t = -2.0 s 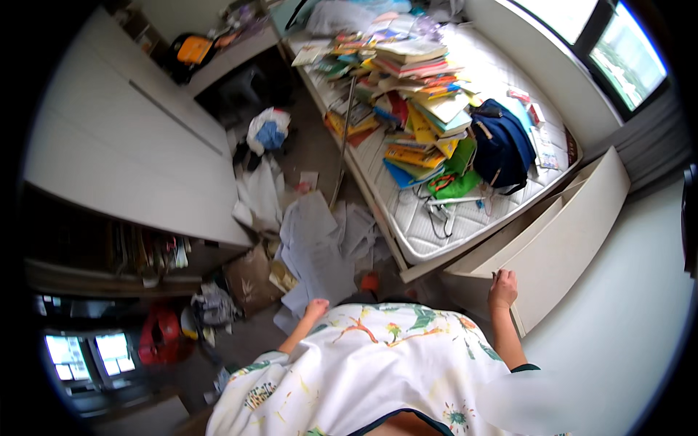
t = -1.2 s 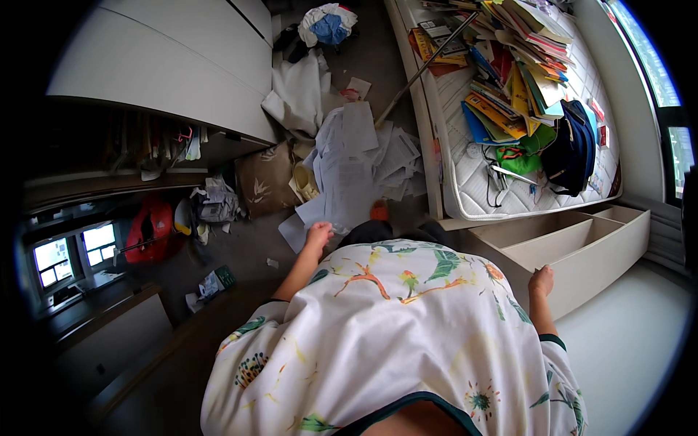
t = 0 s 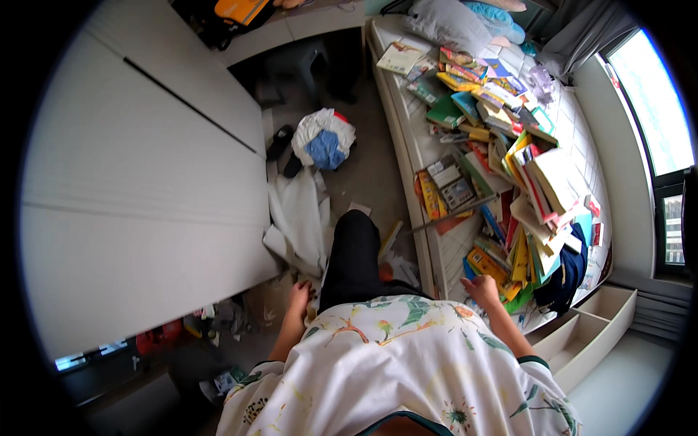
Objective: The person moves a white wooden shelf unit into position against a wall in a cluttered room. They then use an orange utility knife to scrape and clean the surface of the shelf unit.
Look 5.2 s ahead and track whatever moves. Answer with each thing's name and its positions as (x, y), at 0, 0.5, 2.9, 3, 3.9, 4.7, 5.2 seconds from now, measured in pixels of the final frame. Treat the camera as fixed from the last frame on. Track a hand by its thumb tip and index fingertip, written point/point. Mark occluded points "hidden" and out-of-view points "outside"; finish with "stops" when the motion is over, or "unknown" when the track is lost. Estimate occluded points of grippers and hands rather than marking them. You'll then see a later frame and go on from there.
light blue headboard panel: (398, 7) (398, 7) outside outside outside outside outside
pink pillow: (502, 4) (502, 4) outside outside outside outside outside
left hand: (310, 283)/(311, 281) (318, 163)/(317, 166) outside outside (424, 1)/outside stops
right hand: (463, 281)/(469, 290) (438, 234)/(440, 235) (472, 14)/(476, 4) (472, 15)/(476, 6) (461, 32)/(471, 25) stops

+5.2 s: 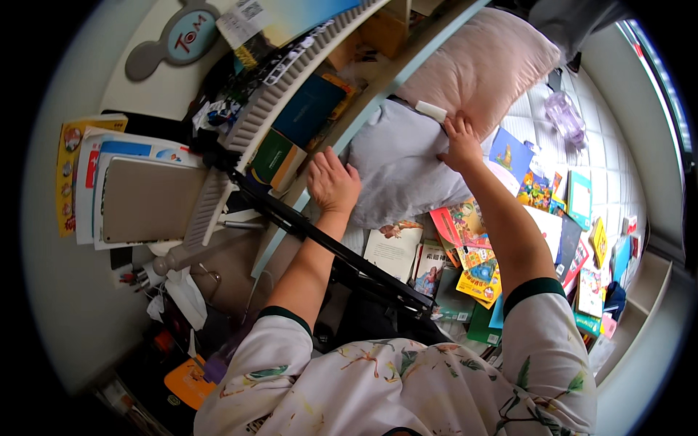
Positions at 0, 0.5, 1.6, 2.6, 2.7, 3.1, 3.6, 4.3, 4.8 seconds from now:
light blue headboard panel: (360, 114) (358, 109) (362, 107) (363, 89) (363, 80) (350, 82) outside stops
pink pillow: (480, 71) (484, 52) stops
left hand: (348, 166)/(330, 149) (346, 165)/(330, 147) (356, 167)/(337, 138) (267, 220)/(267, 222) (257, 215)/(257, 214) (245, 210)/(246, 208) (280, 256)/(284, 260) (378, 336)/(382, 307) (424, 343)/(457, 326)
right hand: (443, 156)/(449, 118) (434, 172)/(443, 147) (474, 274)/(474, 271) (489, 310)/(491, 307) (489, 314)/(492, 311) (481, 321)/(485, 319) (475, 324)/(474, 330) (470, 342)/(467, 342) (397, 386)/(391, 386)

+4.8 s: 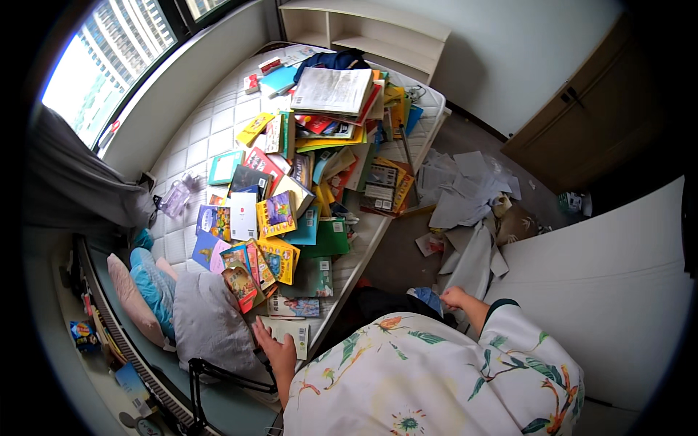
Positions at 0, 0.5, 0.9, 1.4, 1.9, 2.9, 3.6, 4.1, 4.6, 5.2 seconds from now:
white wooden shelf unit: (365, 35) (365, 35) (365, 35) (365, 35) (365, 35) (365, 35) (365, 35) (397, 45) (392, 36) (387, 31)
left hand: (284, 336)/(259, 316) (325, 287)/(301, 263) (378, 247)/(360, 219) (423, 190)/(414, 162) (440, 157)/(430, 136) (441, 117)/(425, 104) (454, 89)/(438, 83) (435, 76)/(421, 75) (394, 54)/(388, 51) (382, 44)/(378, 43)
right hand: (438, 297)/(441, 302) (445, 302)/(445, 305) (480, 258)/(478, 262) (475, 310)/(475, 314) (511, 237)/(508, 241) (508, 178)/(508, 183) (442, 40)/(441, 36) (425, 39)/(420, 28) (431, 39)/(425, 27) (436, 39)/(432, 28)

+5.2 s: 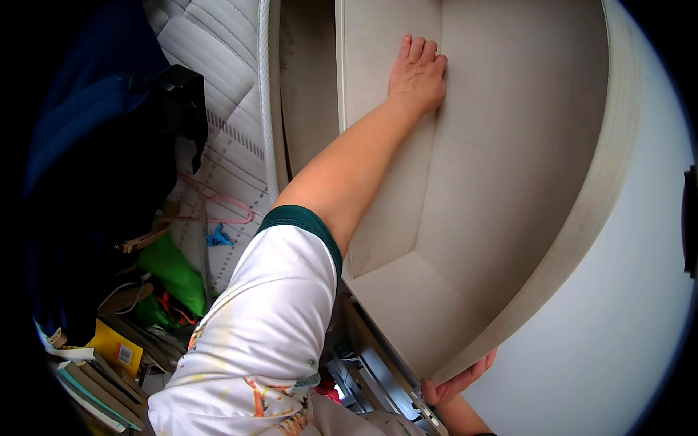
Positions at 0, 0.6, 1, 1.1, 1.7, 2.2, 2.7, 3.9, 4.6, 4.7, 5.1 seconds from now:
white wooden shelf unit: (480, 174) (470, 184) (470, 187) (472, 186) (449, 209) (421, 149) (425, 114) stops
small metal screw: hidden hidden (442, 89) (428, 106) (366, 344) (340, 406) hidden hidden hidden hidden hidden
left hand: (434, 77)/(437, 59) (436, 84)/(436, 73) (431, 85)/(426, 83) (415, 100)/(410, 100) (344, 305)/(344, 297) (322, 380)/(318, 371) (345, 390)/(336, 384) (337, 378)/(361, 363) (298, 371)/(285, 348) (279, 379)/(269, 360) (290, 389)/(285, 377)
right hand: (426, 376)/(484, 348) (429, 373)/(485, 343) (424, 368)/(482, 341) (425, 366)/(482, 340) (420, 344)/(481, 327) (417, 320)/(453, 308) (471, 337)/(478, 320) (341, 364)/(338, 360) (326, 370)/(321, 370) (325, 371)/(320, 371) (323, 377)/(314, 374)

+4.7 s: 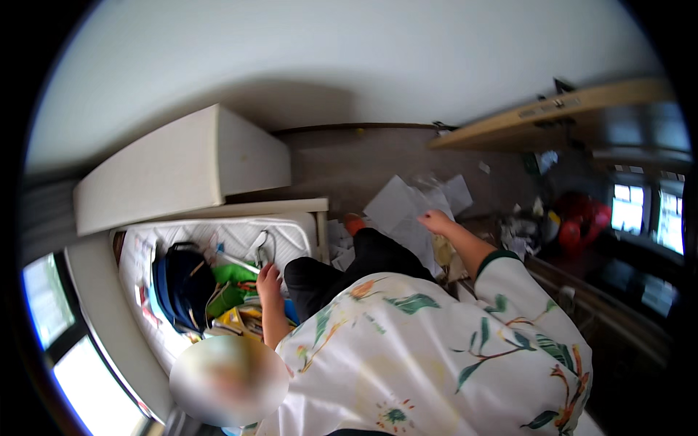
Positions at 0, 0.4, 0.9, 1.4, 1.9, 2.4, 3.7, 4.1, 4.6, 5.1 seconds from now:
white wooden shelf unit: (180, 169) (180, 169) (180, 169) (180, 169) (180, 169) (185, 174) (187, 158) (205, 151) (205, 149) (192, 157)
left hand: (272, 266)/(270, 262) (278, 267)/(280, 262) (311, 241)/(309, 244) (317, 265)/(314, 263) (281, 220)/(282, 220) (247, 175)/(239, 188) (258, 164)/(251, 164) (302, 154)/(291, 160) (302, 174)/(291, 174) (229, 185)/(245, 182)
right hand: (416, 219)/(424, 223) (414, 226)/(418, 231) (448, 282)/(447, 288) (451, 283)/(452, 289) (435, 149)/(436, 154) (282, 117)/(285, 108) (256, 113)/(247, 100) (299, 105)/(285, 88) (302, 83)/(306, 87) (278, 70)/(290, 70)

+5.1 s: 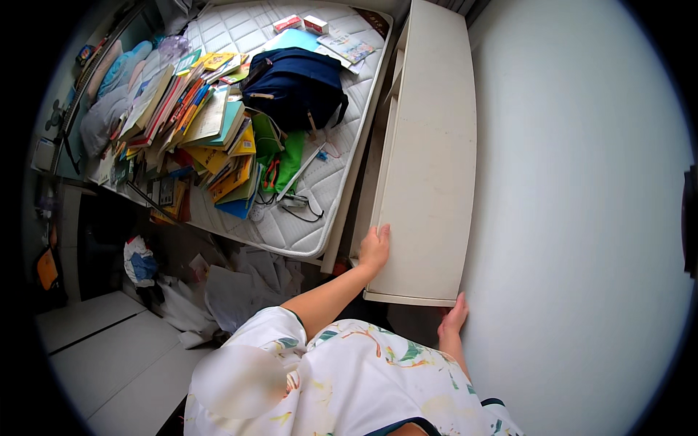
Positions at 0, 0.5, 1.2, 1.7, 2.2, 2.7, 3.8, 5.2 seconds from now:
white wooden shelf unit: (425, 163) (434, 178) (435, 198) (431, 208) (414, 267) (408, 338) (421, 302) (405, 321)
left hand: (388, 225)/(382, 234) (377, 213)/(367, 222) (364, 221)/(360, 227) (369, 227)/(364, 233) (348, 282)/(354, 284) (330, 316)/(340, 316) (370, 206)/(361, 206) (381, 201)/(366, 201)
right hand: (466, 294)/(461, 295) (449, 277)/(445, 277) (440, 290)/(437, 290) (443, 295)/(439, 297) (426, 346)/(415, 354) (415, 379)/(399, 387) (379, 403)/(373, 380) (395, 397)/(388, 378)

